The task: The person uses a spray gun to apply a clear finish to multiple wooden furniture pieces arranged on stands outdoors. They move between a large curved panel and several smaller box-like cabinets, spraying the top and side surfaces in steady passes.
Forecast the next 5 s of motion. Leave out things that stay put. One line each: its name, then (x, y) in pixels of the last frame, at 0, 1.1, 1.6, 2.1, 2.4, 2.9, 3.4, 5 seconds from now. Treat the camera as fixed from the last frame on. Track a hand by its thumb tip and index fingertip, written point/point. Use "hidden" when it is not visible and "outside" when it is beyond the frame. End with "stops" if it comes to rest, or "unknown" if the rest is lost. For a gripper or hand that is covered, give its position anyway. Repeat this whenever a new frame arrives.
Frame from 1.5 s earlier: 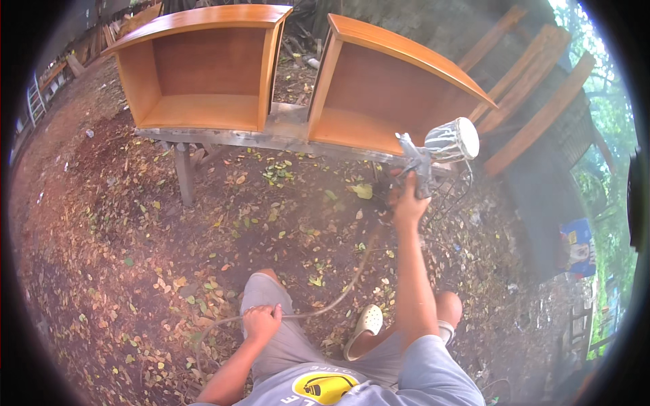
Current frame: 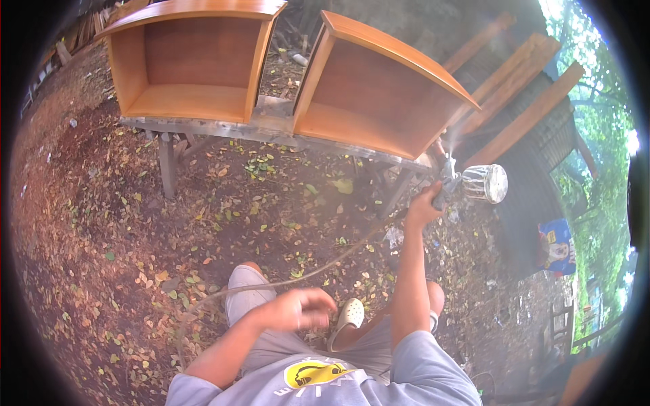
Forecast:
metal spray gun with paint cup: (457, 183) (473, 192) (428, 165) (424, 161) (416, 158) (421, 159) (427, 161) (389, 150)
brown air hose: (300, 279) (288, 288) (279, 293) (281, 291) (284, 289) (286, 288) (291, 288) (285, 290)
left hand: (329, 324)/(334, 311) (269, 295)/(262, 286) (269, 296)/(261, 288) (268, 293)/(261, 286) (270, 291)/(264, 285) (271, 290)/(264, 284) (271, 290)/(265, 283) (250, 293)/(244, 285)
right hand: (437, 182)/(431, 183) (450, 194)/(444, 199) (410, 179)/(407, 177) (392, 164)/(389, 164) (375, 156)/(372, 156) (365, 152)/(361, 154) (377, 158)/(370, 160) (379, 156)/(367, 167)

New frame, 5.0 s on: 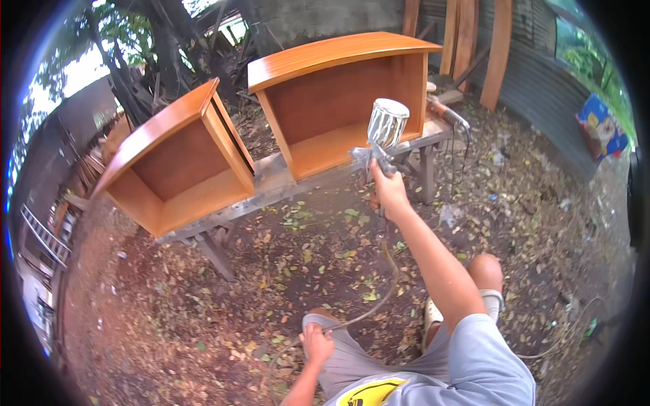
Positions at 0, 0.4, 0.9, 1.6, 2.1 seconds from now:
metal spray gun with paint cup: (380, 150) (383, 120) (392, 146) (398, 161) (388, 200)
brown air hose: (362, 317) (345, 314) (359, 314) (363, 311) (367, 319)
left hand: (330, 332)/(322, 327) (328, 333)/(322, 330) (334, 329)/(327, 325) (341, 325)/(335, 322) (341, 328)/(334, 325)
right hand: (374, 162)/(369, 178) (390, 126)/(369, 141) (394, 152)/(382, 172) (399, 176)/(384, 194) (383, 213)/(382, 227)

